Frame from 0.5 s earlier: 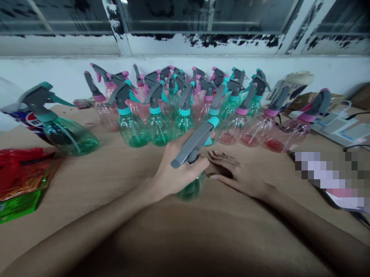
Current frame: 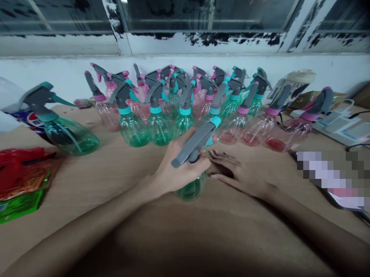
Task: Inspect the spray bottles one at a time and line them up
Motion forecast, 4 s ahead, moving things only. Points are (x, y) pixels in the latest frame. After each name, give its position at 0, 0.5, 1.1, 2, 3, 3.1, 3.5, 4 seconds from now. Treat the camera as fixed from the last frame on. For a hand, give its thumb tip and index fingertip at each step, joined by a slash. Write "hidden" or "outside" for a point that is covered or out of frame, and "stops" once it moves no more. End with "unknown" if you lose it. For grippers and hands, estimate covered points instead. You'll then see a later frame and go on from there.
green spray bottle with grey trigger head: (191, 165) (189, 164) (189, 164) (186, 163) (118, 167) (89, 157) (80, 137) (83, 127)
left hand: (202, 156)/(209, 144) (199, 157)/(201, 156) (200, 158)/(207, 153) (211, 154)/(213, 141) (136, 150)/(136, 150) (110, 142)/(112, 141) (97, 119)/(95, 118) (93, 114)/(81, 105)

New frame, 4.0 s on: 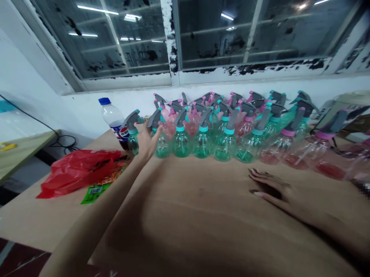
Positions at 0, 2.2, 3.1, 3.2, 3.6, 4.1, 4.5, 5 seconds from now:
green spray bottle with grey trigger head: (181, 135) (230, 189) (229, 188) stops
left hand: (161, 127)/(153, 120) (247, 175)/(254, 163) (253, 182)/(258, 161) (253, 184)/(257, 161) (253, 184)/(258, 165) (254, 180)/(257, 167) (256, 188)/(262, 163) (257, 187)/(259, 167)

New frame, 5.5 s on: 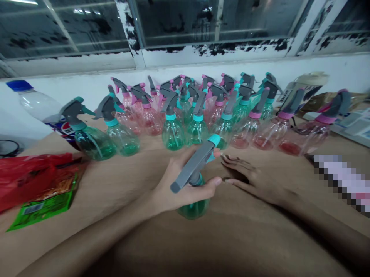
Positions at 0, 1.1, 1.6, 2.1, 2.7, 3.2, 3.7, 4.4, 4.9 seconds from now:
green spray bottle with grey trigger head: (194, 182) (194, 186) (194, 184) (193, 183) (193, 183) (185, 182) (145, 139) (147, 129) (147, 129)
left hand: (217, 180)/(221, 154) (217, 177)/(216, 170) unknown

